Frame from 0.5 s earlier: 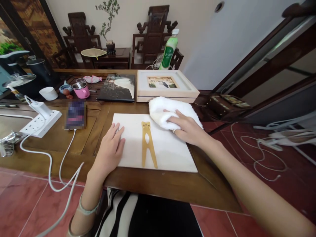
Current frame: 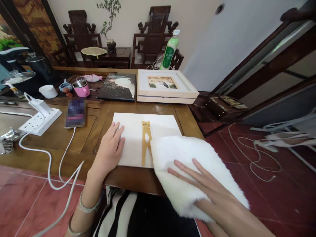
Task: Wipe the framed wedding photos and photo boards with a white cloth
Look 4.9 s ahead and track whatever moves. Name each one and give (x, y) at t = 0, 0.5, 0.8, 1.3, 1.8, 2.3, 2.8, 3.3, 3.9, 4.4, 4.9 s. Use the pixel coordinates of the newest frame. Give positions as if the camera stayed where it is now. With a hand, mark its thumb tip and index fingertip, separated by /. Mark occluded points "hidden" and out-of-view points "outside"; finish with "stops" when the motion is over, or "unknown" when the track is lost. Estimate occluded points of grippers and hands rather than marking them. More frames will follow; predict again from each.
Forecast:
white fluffy cloth: (195, 172) (173, 120) (175, 122) (189, 165) (167, 119) (169, 159) (156, 115) (162, 166) (153, 131) (153, 143) (150, 133)
right hand: (203, 203)/(194, 214) (177, 136)/(161, 132) (177, 139)/(162, 135) (203, 193)/(188, 200) (163, 134)/(148, 129) (180, 188)/(156, 187) (154, 130)/(139, 124) (173, 202)/(149, 202) (153, 153)/(134, 150) (163, 169)/(139, 167) (155, 156)/(135, 152)

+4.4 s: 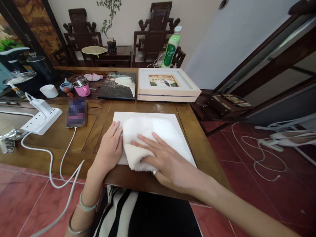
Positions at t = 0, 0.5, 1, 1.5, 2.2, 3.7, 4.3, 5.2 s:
white fluffy cloth: (153, 142) (151, 132) (150, 131) (150, 132) (150, 132) (164, 121) (177, 150) (196, 167)
right hand: (163, 168)/(139, 166) (156, 155)/(135, 151) (155, 154)/(135, 149) (154, 154)/(136, 150) (154, 154)/(135, 150) (167, 138)/(149, 135) (192, 177)/(172, 180) (207, 189)/(186, 191)

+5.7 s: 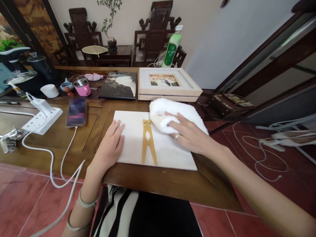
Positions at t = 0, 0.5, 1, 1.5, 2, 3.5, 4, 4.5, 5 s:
white fluffy cloth: (177, 117) (193, 172) (165, 134) (163, 130) (162, 163) (147, 126) (157, 130) (142, 111) (190, 133)
left hand: (123, 136)/(125, 125) (124, 136)/(126, 126) (124, 136)/(126, 125) (124, 136)/(126, 126) (123, 136)/(126, 126) (119, 133)/(121, 117) (125, 135)/(124, 125) stops
right hand: (175, 134)/(164, 132) (208, 202)/(191, 202) (163, 157)/(144, 151) (162, 149)/(144, 143) (151, 194)/(139, 187) (136, 147)/(126, 141) (157, 147)/(141, 143) (138, 119)/(128, 120) (192, 153)/(185, 155)

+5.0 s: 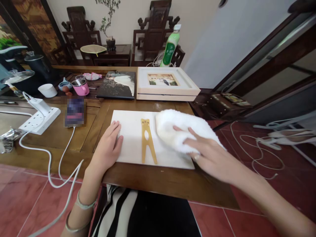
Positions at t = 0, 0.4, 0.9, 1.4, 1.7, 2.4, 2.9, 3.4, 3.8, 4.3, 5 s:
white fluffy cloth: (187, 132) (181, 136) (175, 122) (188, 161) (172, 115) (176, 152) (161, 122) (155, 143) (155, 124) (156, 151) (152, 148)
right hand: (189, 151)/(182, 154) (184, 157)/(176, 158) (175, 140)/(167, 141) (194, 187)/(188, 194) (170, 130)/(163, 131) (177, 177)/(161, 175) (151, 142)/(139, 138) (155, 165)/(137, 161) (150, 145)/(135, 141) (161, 176)/(141, 172) (147, 176)/(131, 171)

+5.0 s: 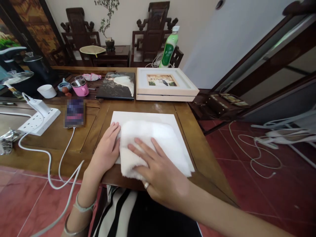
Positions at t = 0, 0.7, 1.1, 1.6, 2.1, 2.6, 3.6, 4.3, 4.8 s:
white fluffy cloth: (152, 149) (151, 135) (155, 145) (153, 130) (155, 142) (155, 130) (154, 135) (153, 144) (152, 133)
right hand: (148, 177)/(132, 171) (150, 159)/(133, 154) (162, 170)/(140, 166) (150, 154)/(136, 148) (166, 167)/(145, 165) (157, 149)/(139, 143) (164, 158)/(144, 157) (160, 170)/(144, 168) (155, 156)/(138, 153)

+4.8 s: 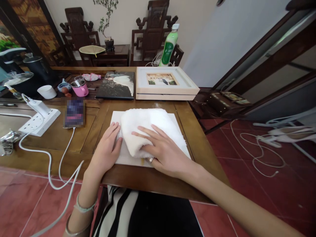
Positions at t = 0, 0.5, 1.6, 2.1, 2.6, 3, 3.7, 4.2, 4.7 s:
white fluffy cloth: (151, 133) (151, 143) (150, 138) (150, 138) (152, 135) (151, 121) (150, 126) (145, 148) (163, 131)
left hand: (121, 138)/(122, 126) (120, 138)/(124, 126) (120, 138)/(123, 125) (120, 138)/(122, 126) (121, 138)/(122, 126) (121, 138)/(122, 126) (121, 137)/(123, 126) (117, 135)/(117, 121) (120, 138)/(121, 128)
right hand: (155, 156)/(138, 153) (156, 168)/(141, 167) (155, 162)/(140, 161) (156, 163)/(141, 161) (159, 158)/(141, 155) (152, 141)/(136, 137) (150, 145)/(134, 140) (147, 175)/(131, 174) (171, 150)/(154, 150)

